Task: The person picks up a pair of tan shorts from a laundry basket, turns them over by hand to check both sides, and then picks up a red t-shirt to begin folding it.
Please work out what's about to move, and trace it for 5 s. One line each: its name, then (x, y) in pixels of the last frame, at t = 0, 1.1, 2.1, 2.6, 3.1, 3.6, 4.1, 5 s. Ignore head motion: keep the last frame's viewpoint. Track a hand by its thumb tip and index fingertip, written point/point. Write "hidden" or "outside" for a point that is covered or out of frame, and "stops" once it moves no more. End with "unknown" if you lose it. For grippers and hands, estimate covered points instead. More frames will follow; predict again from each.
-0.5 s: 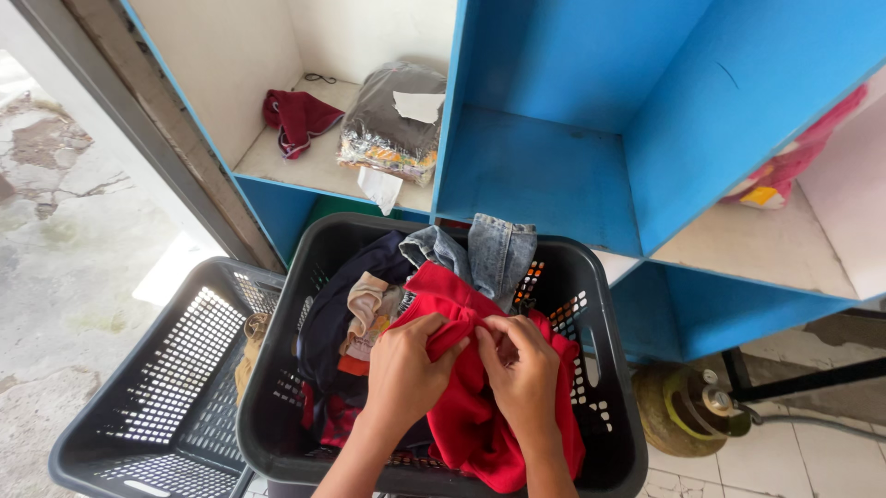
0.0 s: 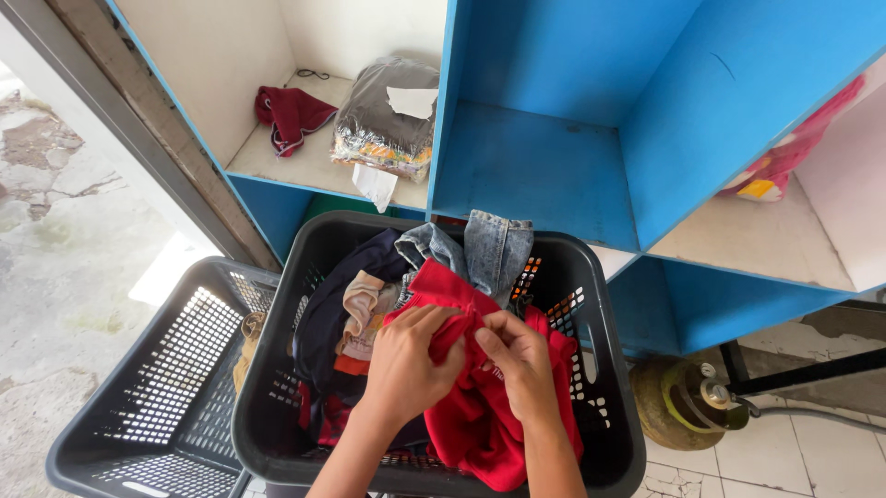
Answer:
red t-shirt: (479, 378) (473, 368) (477, 377) (478, 366) (449, 331) (504, 331) (465, 307) (452, 345)
left hand: (464, 342)/(457, 312) (442, 317)/(438, 306) (464, 343)/(446, 313) (452, 330)/(449, 308) (392, 246)/(381, 224) (473, 404)/(460, 351) (413, 272)/(430, 260) (361, 299)/(380, 269)
right hand: (482, 331)/(478, 336) (473, 329)/(469, 325) (483, 335)/(480, 341) (507, 308)/(507, 318) (502, 346)/(511, 323) (598, 222)/(584, 223) (449, 360)/(467, 296) (601, 234)/(605, 236)

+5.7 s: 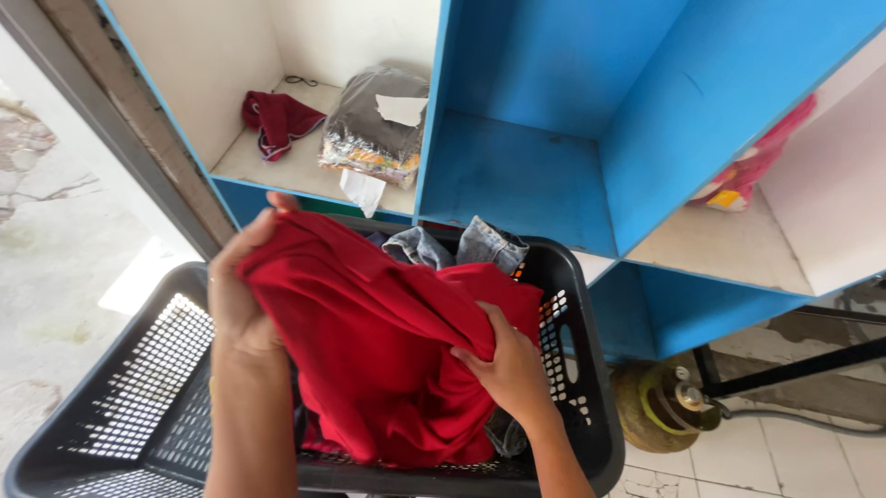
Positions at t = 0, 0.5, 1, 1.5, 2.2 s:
red t-shirt: (392, 343) (479, 338) (461, 371) (406, 350) (464, 348)
left hand: (266, 212)/(277, 198) (473, 337)/(425, 256) (406, 286)/(426, 260) (358, 249)/(368, 242) (428, 299)/(426, 274)
right hand: (453, 352)/(477, 299) (548, 297)/(556, 242) (517, 281)/(581, 212) (444, 343)/(465, 307) (495, 276)/(495, 267)

